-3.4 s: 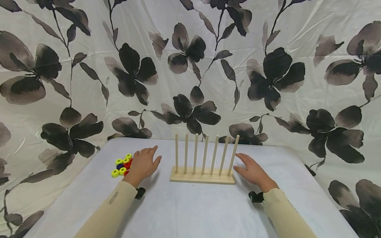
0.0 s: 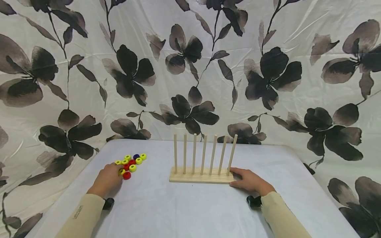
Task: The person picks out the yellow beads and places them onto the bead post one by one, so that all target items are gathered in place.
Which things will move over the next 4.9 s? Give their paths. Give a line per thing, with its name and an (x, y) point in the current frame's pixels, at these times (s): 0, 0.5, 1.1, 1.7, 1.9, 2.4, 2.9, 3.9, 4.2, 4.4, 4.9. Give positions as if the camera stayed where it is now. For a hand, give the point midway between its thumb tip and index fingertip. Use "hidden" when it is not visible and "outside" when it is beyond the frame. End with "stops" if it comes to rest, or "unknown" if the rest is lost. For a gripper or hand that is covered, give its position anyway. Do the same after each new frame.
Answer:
yellow bead: (122, 171) (122, 170) (130, 164) (142, 158) (144, 157) (151, 155) (161, 151) (182, 142) (190, 138) (195, 137) (201, 133)
left hand: (118, 172) (118, 171) (128, 164) (139, 158) (141, 156) (148, 154) (157, 150) (178, 142) (186, 138) (190, 136) (197, 132)

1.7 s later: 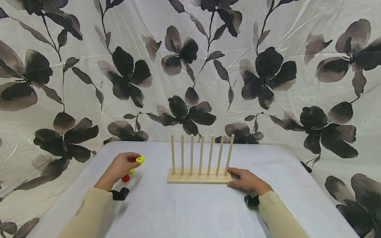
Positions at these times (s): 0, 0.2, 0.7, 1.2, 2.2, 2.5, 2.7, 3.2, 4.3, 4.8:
yellow bead: (139, 160) (141, 159) (148, 156) (158, 152) (179, 143) (187, 139) (191, 137) (198, 134) (217, 131) (226, 132)
left hand: (137, 159) (139, 158) (146, 155) (154, 151) (175, 142) (182, 139) (186, 137) (194, 133) (213, 130) (221, 132)

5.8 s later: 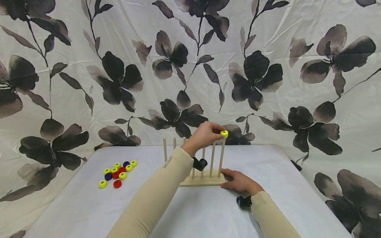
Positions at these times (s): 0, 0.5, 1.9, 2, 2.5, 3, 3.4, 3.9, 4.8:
yellow bead: (224, 134) (225, 134) (219, 175) stops
left hand: (219, 134) (219, 134) (203, 130) (201, 130) (189, 131) (173, 133) (163, 136) (153, 140) (136, 150)

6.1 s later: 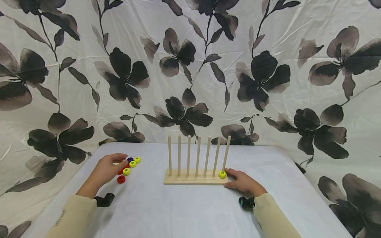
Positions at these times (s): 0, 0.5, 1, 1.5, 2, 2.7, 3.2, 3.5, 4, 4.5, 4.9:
yellow bead: (107, 177) (107, 177) (107, 177) (107, 177) (107, 177) (109, 177) (111, 174) (116, 171) (129, 165) (143, 159) (153, 155)
left hand: (124, 158) (117, 165) (111, 172) (109, 174) (108, 175) (106, 176) (108, 173) (115, 170) (127, 163) (139, 158) (149, 154)

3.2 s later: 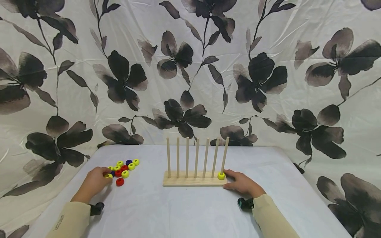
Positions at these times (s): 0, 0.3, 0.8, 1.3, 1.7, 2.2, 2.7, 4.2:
yellow bead: (109, 177) (115, 173) (127, 167) (140, 161) (150, 157) (160, 153) (172, 148) (205, 136)
left hand: (107, 176) (114, 173) (125, 166) (137, 160) (147, 156) (158, 152) (168, 147) (201, 135)

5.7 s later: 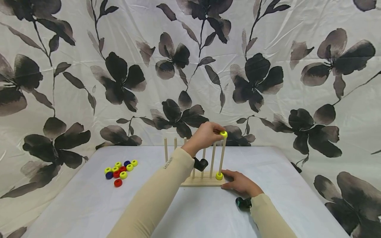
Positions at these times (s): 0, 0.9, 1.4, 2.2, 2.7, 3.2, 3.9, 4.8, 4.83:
yellow bead: (224, 134) (227, 135) (227, 135) (220, 166) stops
left hand: (218, 134) (220, 135) (220, 136) (221, 136) (208, 134) (181, 130) (149, 137) (131, 156) (131, 156)

